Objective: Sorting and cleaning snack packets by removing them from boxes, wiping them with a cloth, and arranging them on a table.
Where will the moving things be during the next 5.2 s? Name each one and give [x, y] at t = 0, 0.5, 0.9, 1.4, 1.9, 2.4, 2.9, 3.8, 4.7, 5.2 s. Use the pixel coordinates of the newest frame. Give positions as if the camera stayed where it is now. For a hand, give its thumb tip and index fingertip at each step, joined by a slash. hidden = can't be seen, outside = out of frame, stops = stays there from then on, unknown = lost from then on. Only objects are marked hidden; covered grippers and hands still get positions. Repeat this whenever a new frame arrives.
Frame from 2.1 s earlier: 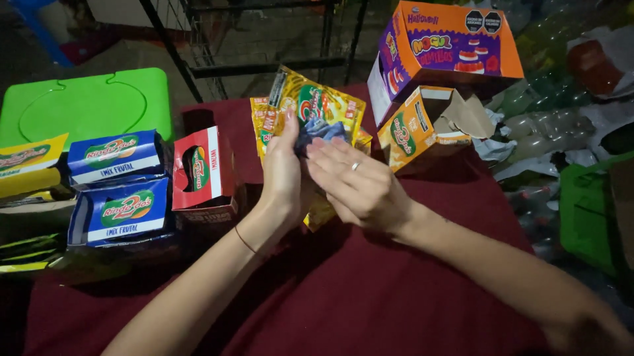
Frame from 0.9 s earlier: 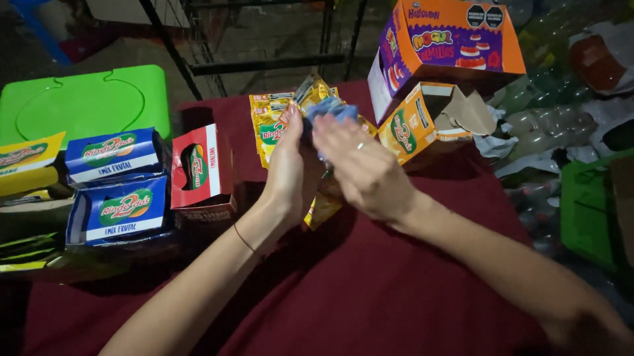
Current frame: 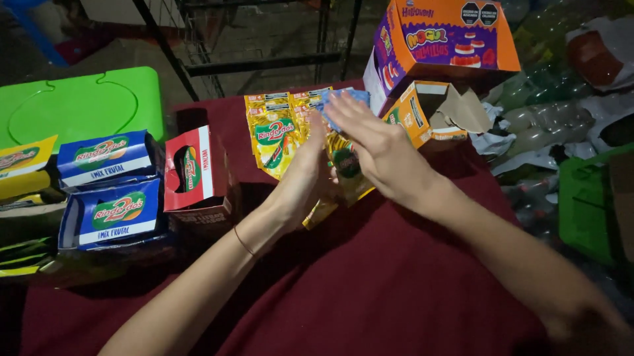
blue cloth: [344, 103] [359, 99] [359, 114] [359, 131] [359, 147] [367, 157] [384, 177] [336, 128] [331, 123] [344, 116]
yellow drink powder packet: [347, 161] [349, 150] [349, 158] [385, 134] [461, 89] [416, 110] hidden hidden hidden hidden
small open orange box: [424, 117] [424, 117] [424, 117] [424, 117] [424, 117] [424, 117] [416, 135] [448, 137] [456, 130] [456, 130]
left hand: [318, 124]/[340, 136] [331, 116]/[332, 144] [346, 127]/[357, 131] [374, 162]/[369, 146] [364, 158]/[367, 143] [377, 187]/[368, 144] [393, 207]/[397, 165] [325, 145]/[344, 127] [301, 165]/[328, 125] [285, 149]/[293, 123]
right hand: [359, 133]/[322, 104] [383, 103]/[373, 97] [363, 130]/[367, 126] [403, 151]/[396, 131] [465, 93]/[486, 77] [411, 115]/[422, 131] [379, 134]/[392, 156] [448, 151]/[439, 143] [382, 122]/[389, 100] [360, 124]/[342, 116]

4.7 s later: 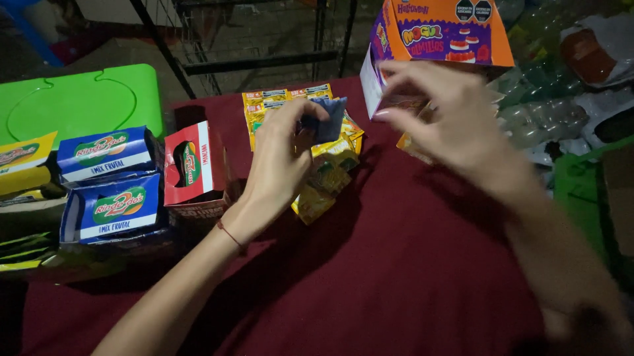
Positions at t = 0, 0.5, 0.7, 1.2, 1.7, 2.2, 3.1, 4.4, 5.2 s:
blue cloth: [327, 119] [340, 112] [330, 119] [331, 128] [342, 112] [339, 113] [367, 98] [338, 103] [333, 104]
yellow drink powder packet: hidden hidden hidden hidden hidden hidden [341, 95] [313, 111] [315, 113]
yellow drink powder packet: [258, 127] [258, 127] [265, 129] [264, 131] [264, 127] [266, 130] [240, 137] [258, 133] [262, 120]
left hand: [297, 161]/[324, 121] [282, 146]/[289, 120] [278, 156]/[279, 118] [279, 149]/[286, 120] [290, 151]/[291, 137] [322, 130]/[308, 122] [307, 78]/[308, 78] [291, 128]/[280, 99] [276, 111]/[282, 62]
right hand: [377, 117]/[384, 95] [355, 120]/[338, 112] [340, 132]/[320, 118] [341, 142]/[331, 140] [348, 131]/[335, 119] [342, 130]/[330, 118] [352, 111]/[344, 108] [336, 136]/[334, 109] [340, 137]/[331, 110]

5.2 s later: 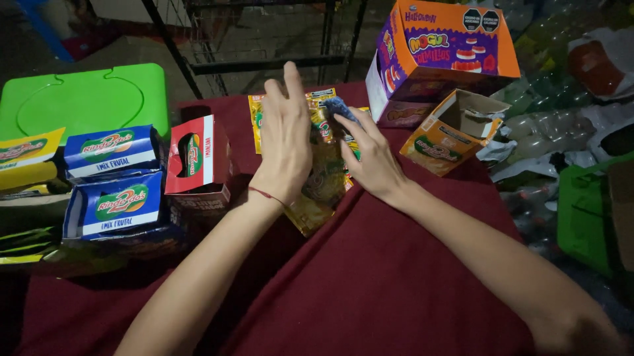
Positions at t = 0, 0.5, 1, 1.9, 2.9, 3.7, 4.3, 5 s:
blue cloth: [338, 109] [334, 104] [330, 98] [326, 121] [343, 96] [348, 90] [333, 102] [327, 107]
yellow drink powder packet: [319, 117] [343, 86] [315, 89] [314, 90] [312, 87] [327, 92] [337, 94] [352, 95]
left hand: [280, 114]/[289, 65] [320, 75]/[301, 41] [345, 85]/[346, 90] [288, 86]/[338, 80] [291, 71]/[336, 65] [294, 79]/[343, 73] [297, 82]/[358, 77] [285, 77]/[346, 59]
right hand: [343, 141]/[335, 114] [364, 124]/[354, 135] [339, 131]/[335, 118] [344, 149]/[317, 134] [359, 126]/[344, 99] [362, 120]/[344, 90] [351, 130]/[329, 101] [351, 139]/[324, 111]

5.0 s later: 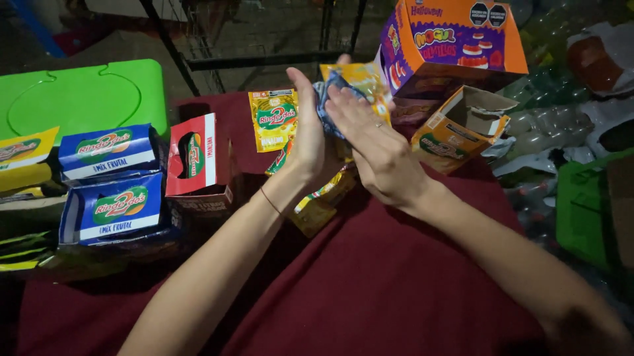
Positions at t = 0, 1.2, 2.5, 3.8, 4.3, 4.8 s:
blue cloth: [332, 104] hidden [337, 110] [337, 109] [342, 100] [349, 88]
yellow drink powder packet: [357, 91] [349, 89] [315, 69] [337, 82] [325, 85] [365, 112]
left hand: [289, 72]/[351, 54] [352, 83]/[308, 57] [290, 65]/[314, 59] [300, 80]/[300, 76] [295, 80]/[300, 73] [314, 84]/[334, 81]
right hand: [357, 137]/[330, 108] [367, 107]/[361, 110] [358, 132]/[334, 118] [348, 140]/[326, 112] [358, 131]/[333, 103] [366, 130]/[331, 99]

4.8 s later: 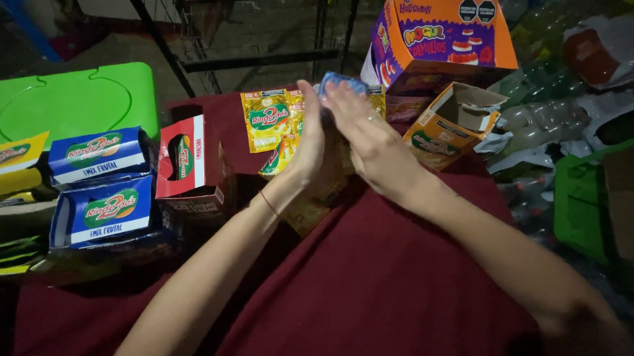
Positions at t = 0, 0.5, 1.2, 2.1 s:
blue cloth: [340, 87] [352, 71] [402, 110] [375, 105]
yellow drink powder packet: [357, 111] [344, 117] [363, 116] [502, 45]
left hand: [303, 84]/[326, 80] [351, 101]/[338, 119] [345, 85]/[364, 98] [369, 93]/[376, 93]
right hand: [358, 129]/[322, 98] [375, 112]/[361, 67] [402, 67]/[380, 69] [502, 48]/[538, 16]

